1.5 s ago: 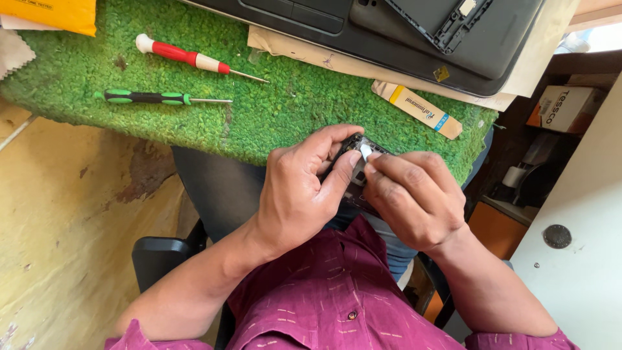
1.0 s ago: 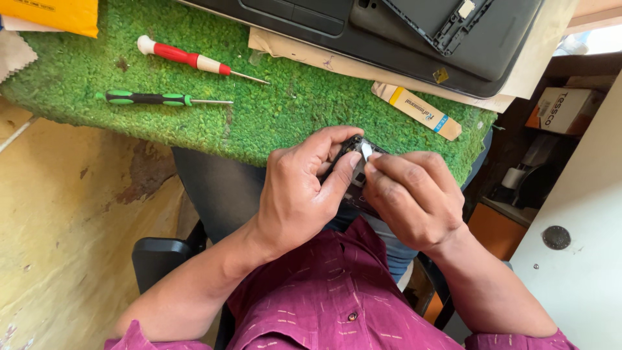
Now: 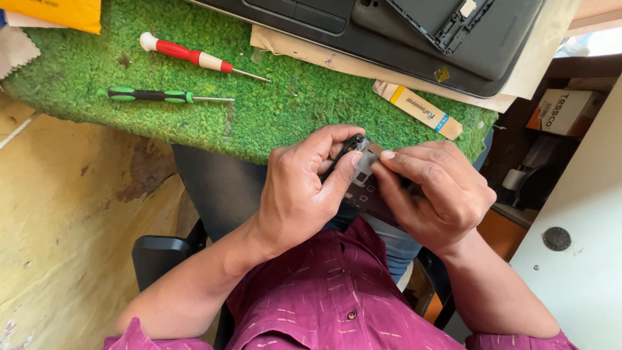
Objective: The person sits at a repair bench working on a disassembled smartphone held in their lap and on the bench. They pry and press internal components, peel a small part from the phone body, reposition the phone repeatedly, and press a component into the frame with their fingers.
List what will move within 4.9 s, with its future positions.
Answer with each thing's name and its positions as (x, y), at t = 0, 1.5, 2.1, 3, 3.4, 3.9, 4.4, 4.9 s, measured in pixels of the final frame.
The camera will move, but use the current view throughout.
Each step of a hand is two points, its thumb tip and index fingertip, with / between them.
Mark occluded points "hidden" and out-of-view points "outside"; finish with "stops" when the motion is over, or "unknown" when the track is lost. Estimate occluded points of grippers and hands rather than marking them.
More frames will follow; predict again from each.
disassembled black smartphone: (367, 183) (366, 182) (365, 183) (365, 182) (410, 220) (391, 202) (364, 180) (363, 180)
small metal pry tool with blue end: (378, 152) (370, 149) (370, 149) (367, 156) (388, 161) (420, 168) (366, 154) (367, 151)
left hand: (357, 154)/(359, 130) (355, 154)/(357, 131) (355, 154)/(357, 130) (353, 156)/(356, 133) (382, 212)/(382, 187) (363, 176)/(367, 144) (354, 158)/(355, 132) (354, 157)/(355, 134)
right hand: (382, 160)/(394, 155) (373, 160)/(373, 152) (375, 159)/(373, 151) (373, 163)/(373, 155) (471, 157)/(491, 155) (439, 175)/(442, 176) (373, 164)/(371, 154) (374, 162)/(372, 152)

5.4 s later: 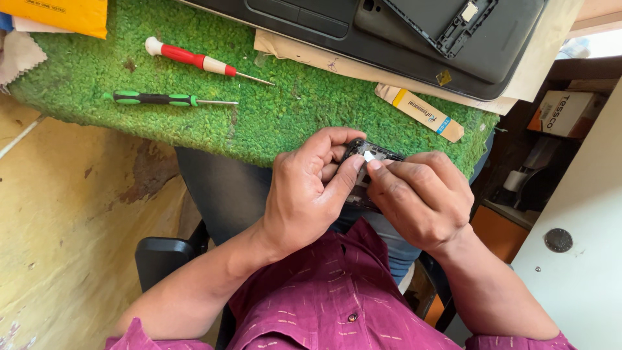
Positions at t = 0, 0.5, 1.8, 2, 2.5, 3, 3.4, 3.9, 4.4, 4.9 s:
small metal pry tool with blue end: (370, 158) (371, 160) (378, 164) (376, 161) (376, 162) (374, 151) (378, 148) (375, 153) stops
right hand: (377, 165)/(376, 159) (377, 164)/(376, 166) (381, 163)/(389, 172) (381, 163)/(387, 170) (381, 162)/(384, 165) (380, 155)/(381, 153) (383, 155)/(388, 155) (381, 158)/(384, 157) (377, 162)/(375, 157) (381, 164)/(375, 151)

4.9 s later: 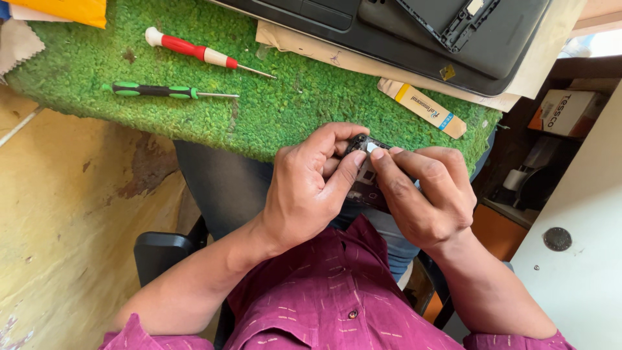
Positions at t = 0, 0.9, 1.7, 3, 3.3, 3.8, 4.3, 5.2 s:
disassembled black smartphone: (369, 180) (368, 180) (370, 181) (371, 181) (371, 182) (371, 181) (370, 181) (386, 180)
small metal pry tool with blue end: (373, 150) (373, 151) (376, 145) (374, 147) (374, 148) (374, 150) (374, 153) (396, 130)
left hand: (360, 154)/(362, 131) (361, 154)/(362, 131) (361, 155)/(364, 132) (359, 156)/(364, 131) (360, 157)/(363, 132) (362, 157)/(364, 132) (361, 155)/(366, 132) (355, 140)/(370, 126)
right hand: (382, 161)/(377, 148) (384, 170)/(374, 150) (382, 159)/(377, 150) (382, 155)/(382, 149) (382, 152)/(382, 150) (383, 154)/(382, 152) (384, 153)/(385, 156) (429, 114)/(432, 112)

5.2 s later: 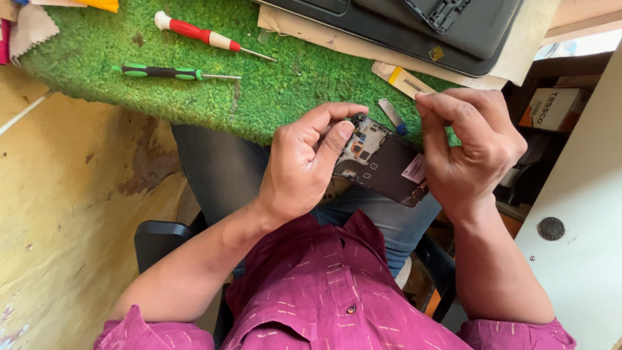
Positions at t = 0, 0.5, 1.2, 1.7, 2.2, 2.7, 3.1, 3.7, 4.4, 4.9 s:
disassembled black smartphone: (381, 162) (375, 184) (364, 196) (362, 191) (365, 183) (355, 193) (355, 191) (360, 196) (359, 197) (351, 186)
left hand: (351, 124)/(365, 111) (367, 154)/(378, 126) (358, 147)/(360, 125) (344, 138)/(349, 124) (345, 144)/(343, 124) (349, 154)/(348, 141) (348, 154)/(347, 140) (357, 167)/(353, 146) (355, 167)/(351, 154) (351, 162)/(350, 148)
right hand: (420, 98)/(424, 94) (373, 161)/(387, 155) (394, 142)/(384, 141) (390, 168)/(413, 142) (380, 169)/(387, 148) (363, 167)/(375, 145) (375, 153)/(380, 151) (376, 154)/(385, 151) (372, 161)/(377, 156) (361, 164)/(363, 161)

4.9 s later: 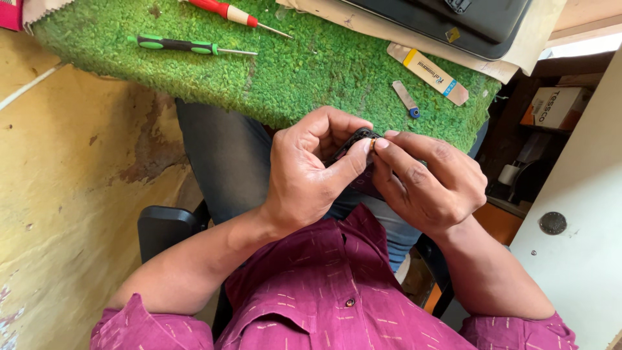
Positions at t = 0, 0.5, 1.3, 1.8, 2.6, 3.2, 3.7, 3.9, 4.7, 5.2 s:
disassembled black smartphone: (366, 168) (372, 164) (372, 167) (371, 168) (371, 163) (376, 158) (378, 153) (380, 152) (377, 152) (375, 155)
small piece of yellow tape: (452, 35) (452, 35) (452, 35) (452, 35) (452, 35) (452, 35) (452, 35) (455, 34) (402, 88) (371, 120)
left hand: (367, 144)/(366, 131) (370, 152)/(374, 128) (370, 154)/(371, 134) (367, 154)/(370, 135) (359, 135)/(363, 117) (363, 129)/(367, 111) (364, 125)/(367, 107) (365, 125)/(368, 107) (365, 121)/(368, 103) (364, 122)/(367, 102)
right hand: (376, 147)/(381, 141) (388, 142)/(391, 137) (382, 149)/(390, 144) (378, 152)/(384, 144) (476, 66)/(476, 61) (459, 33)/(465, 42) (479, 39)/(477, 42) (465, 41)/(468, 52) (447, 69)/(450, 71) (394, 120)/(387, 122)

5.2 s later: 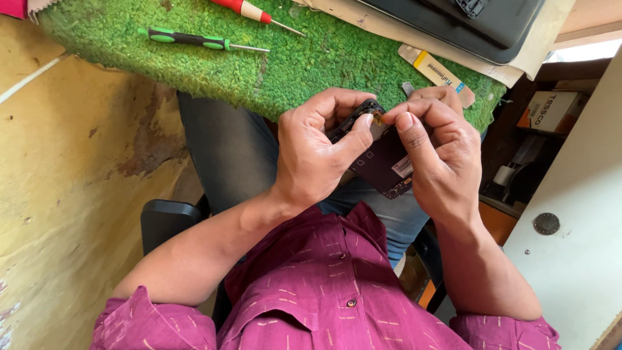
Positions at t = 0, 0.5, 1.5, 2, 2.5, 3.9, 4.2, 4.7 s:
disassembled black smartphone: (379, 153) (376, 154) (374, 158) (392, 142) (392, 139) (399, 139) stops
small piece of yellow tape: (378, 119) (376, 120) (377, 124) (400, 137) (395, 132) (387, 137) (380, 137) (378, 138)
left hand: (370, 120)/(373, 100) (369, 122)/(372, 102) (367, 128)/(374, 104) (365, 133)/(360, 111) (364, 135)/(374, 126) (362, 130)/(365, 106) (366, 136)/(368, 117) (368, 137)/(368, 122)
right hand: (399, 119)/(392, 120) (387, 122)/(389, 119) (385, 128)/(392, 125) (411, 141)/(418, 140) (404, 138)/(408, 130) (392, 139)/(393, 142) stops

